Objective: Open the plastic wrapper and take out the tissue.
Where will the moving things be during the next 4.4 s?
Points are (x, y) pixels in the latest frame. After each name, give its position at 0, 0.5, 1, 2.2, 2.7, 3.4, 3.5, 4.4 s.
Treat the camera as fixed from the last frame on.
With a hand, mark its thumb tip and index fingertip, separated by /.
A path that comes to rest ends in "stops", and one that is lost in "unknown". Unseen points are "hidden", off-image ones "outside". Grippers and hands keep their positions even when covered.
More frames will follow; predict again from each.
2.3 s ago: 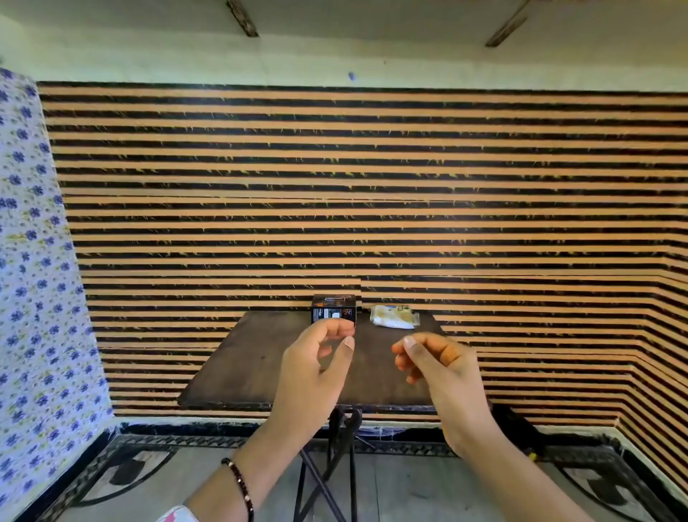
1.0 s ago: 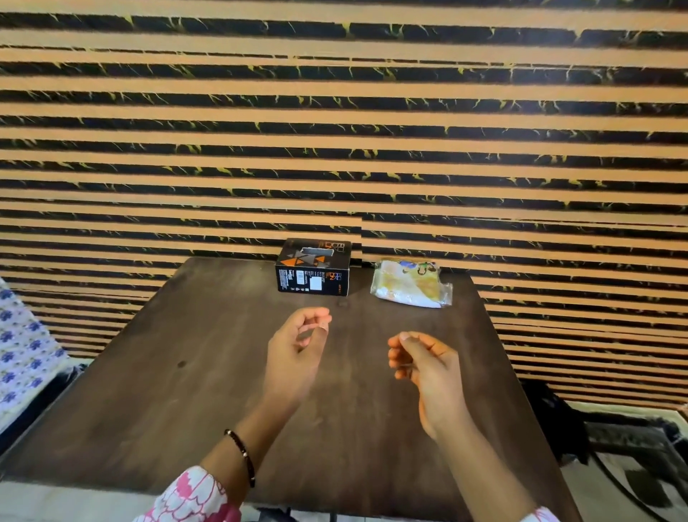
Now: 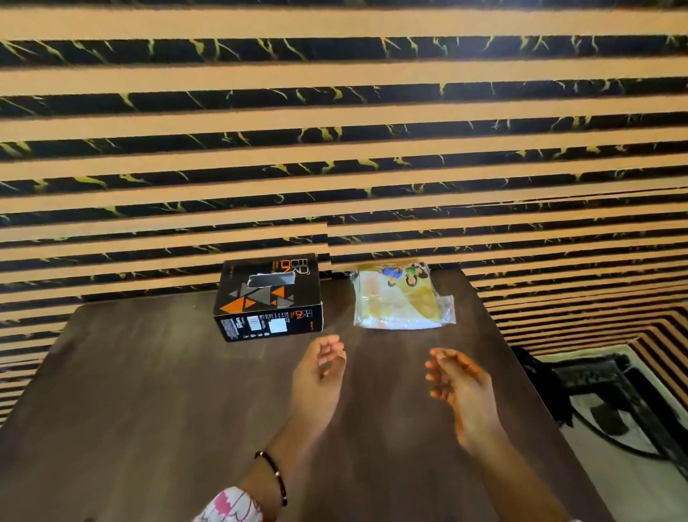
clear and yellow plastic wrapper: (400, 296) (398, 297) (397, 332) (378, 424) (379, 431) (370, 429) (361, 403) (376, 411)
stack of white tissues with orange border: hidden (397, 298) (398, 334) (380, 439) (382, 446) (377, 446) (370, 419) (372, 413)
left hand: (343, 354)/(343, 341) (372, 321)/(348, 302) (369, 365)/(348, 335) (388, 471)/(379, 398) (394, 475)/(369, 409) (384, 477)/(360, 406) (373, 444)/(355, 384) (388, 474)/(384, 453)
right hand: (436, 356)/(429, 354) (441, 320)/(447, 312) (447, 363)/(446, 354) (403, 444)/(407, 430) (399, 441)/(390, 446) (402, 441)/(396, 438) (402, 427)/(396, 416) (457, 503)/(436, 505)

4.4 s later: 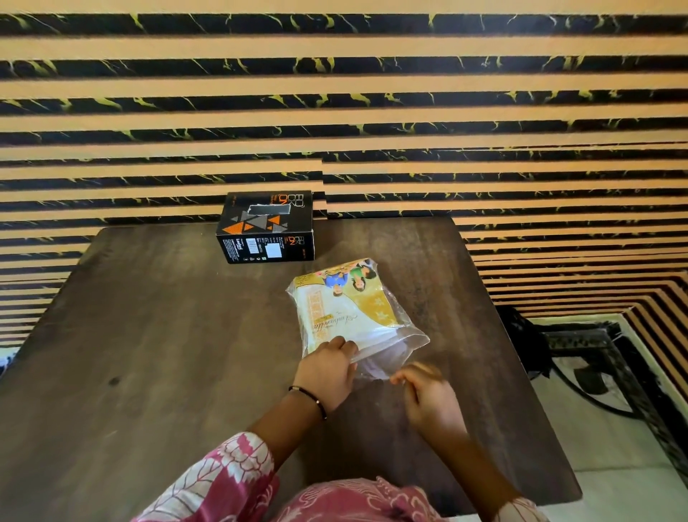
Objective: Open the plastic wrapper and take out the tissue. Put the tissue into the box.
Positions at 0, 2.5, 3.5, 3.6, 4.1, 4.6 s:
clear and yellow plastic wrapper: (351, 317) (359, 367) (331, 353) (320, 346) (305, 357) (302, 357)
stack of white tissues with orange border: (346, 313) (366, 371) (442, 330) (456, 329) (446, 342) (446, 342)
left hand: (354, 359)/(354, 347) (296, 336)/(297, 336) (319, 381)/(295, 352) (315, 384)/(283, 364) (321, 392)/(299, 390) (326, 395)/(297, 358)
right hand: (408, 383)/(391, 384) (391, 364)/(394, 344) (460, 355)/(460, 330) (465, 356)/(462, 334) (434, 396)/(420, 396) (326, 383)/(332, 345)

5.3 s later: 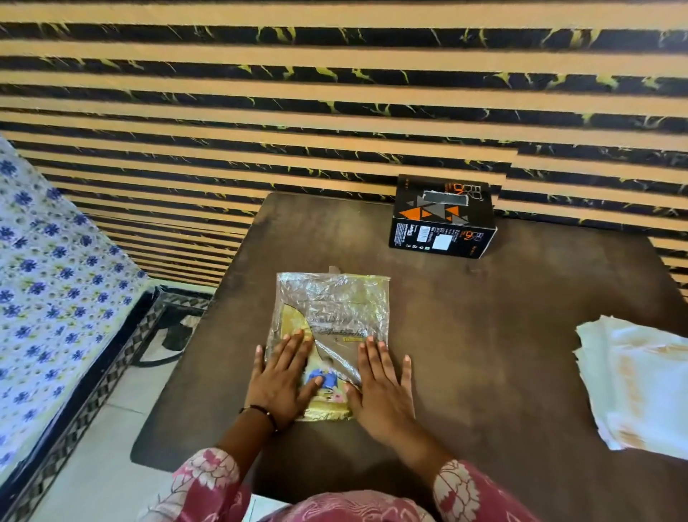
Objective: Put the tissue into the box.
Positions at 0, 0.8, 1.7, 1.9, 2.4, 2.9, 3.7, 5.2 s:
clear and yellow plastic wrapper: (329, 342) (305, 337) (296, 332) stops
black cardboard box with orange triangles: (442, 216) (442, 216) (452, 224) (462, 255) (468, 317) (477, 343) (466, 342) (446, 348)
left hand: (321, 373)/(308, 333) (348, 314)/(334, 290) (420, 253)/(408, 233) (428, 292)/(419, 264) (412, 340)/(402, 317) (421, 354)/(394, 329) (536, 357)/(507, 302) (542, 374)/(495, 312)
right hand: (348, 390)/(364, 356) (396, 340)/(393, 319) (497, 261)/(505, 242) (509, 301)/(517, 278) (546, 367)/(535, 346) (561, 403)/(549, 389) (541, 304)/(528, 286) (531, 383)/(555, 349)

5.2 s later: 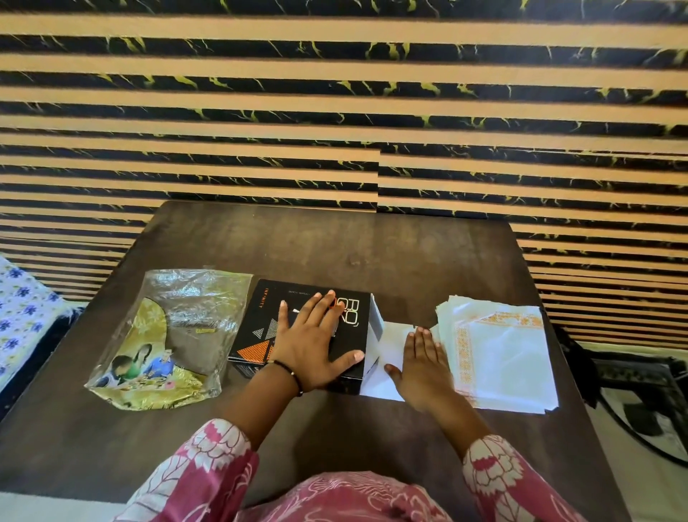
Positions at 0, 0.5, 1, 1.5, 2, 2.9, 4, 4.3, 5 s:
left hand: (364, 346)/(342, 296) (371, 342)/(343, 295) (376, 361)/(347, 297) (379, 377)/(349, 299) (366, 386)/(359, 304) (367, 383)/(366, 308) (439, 441)/(457, 389) (436, 443)/(456, 389) (435, 441)/(443, 394)
right hand: (387, 360)/(412, 327) (402, 378)/(388, 378) (384, 383)/(367, 383) (377, 312)/(377, 285) (374, 322)/(357, 292) (392, 363)/(401, 328) (486, 400)/(486, 361) (476, 431)/(481, 379) (486, 399)/(479, 351)

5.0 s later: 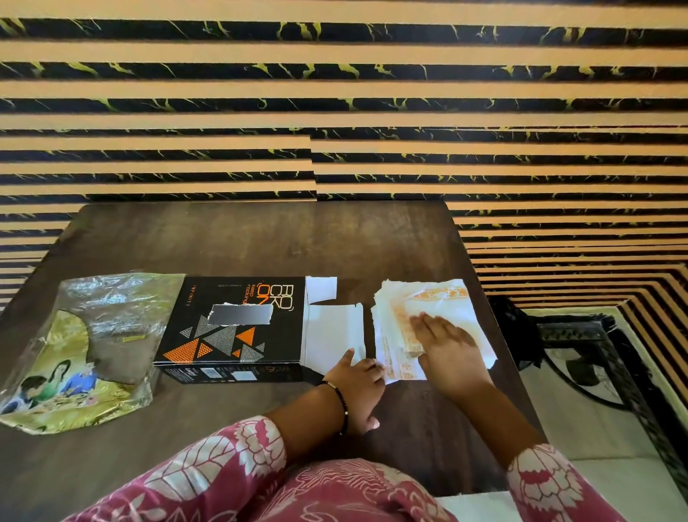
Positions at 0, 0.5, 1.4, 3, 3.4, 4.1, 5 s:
stack of white tissues with orange border: (432, 327) (428, 327) (418, 328) (364, 324) (388, 333) (396, 332) (375, 354)
right hand: (425, 369)/(416, 325) (411, 361)/(410, 320) (428, 392)/(415, 341) (437, 314)/(393, 313) (415, 324)/(401, 325) (431, 348)/(422, 307) unknown

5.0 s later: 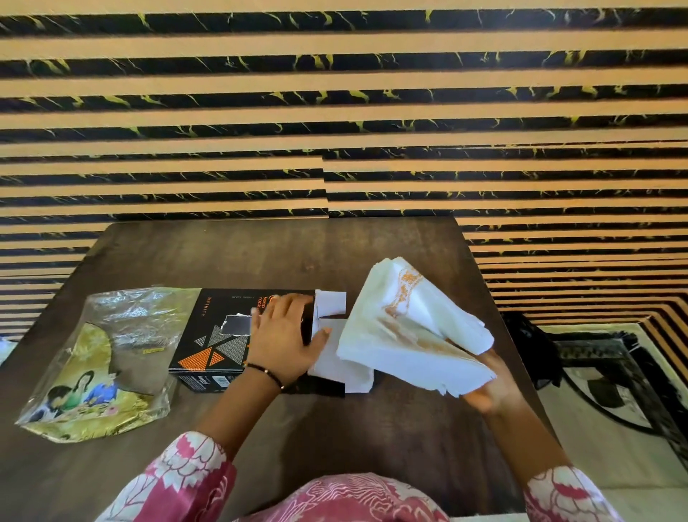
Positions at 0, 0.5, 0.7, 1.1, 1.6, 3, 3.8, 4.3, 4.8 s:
stack of white tissues with orange border: (387, 366) (378, 376) (376, 362) (369, 369) (366, 373) (366, 362) (364, 362) (352, 366) (342, 362)
black cardboard box with orange triangles: (243, 338) (245, 345) (245, 348) (246, 348) (248, 349) (247, 352) (248, 349) (243, 347) (239, 346)
left hand: (329, 326)/(309, 299) (316, 381)/(306, 313) (318, 388)/(313, 311) (319, 382)/(317, 307) (321, 381)/(317, 312) (321, 381)/(327, 360) (312, 344)/(304, 312) (322, 355)/(309, 307) (322, 355)/(309, 306)

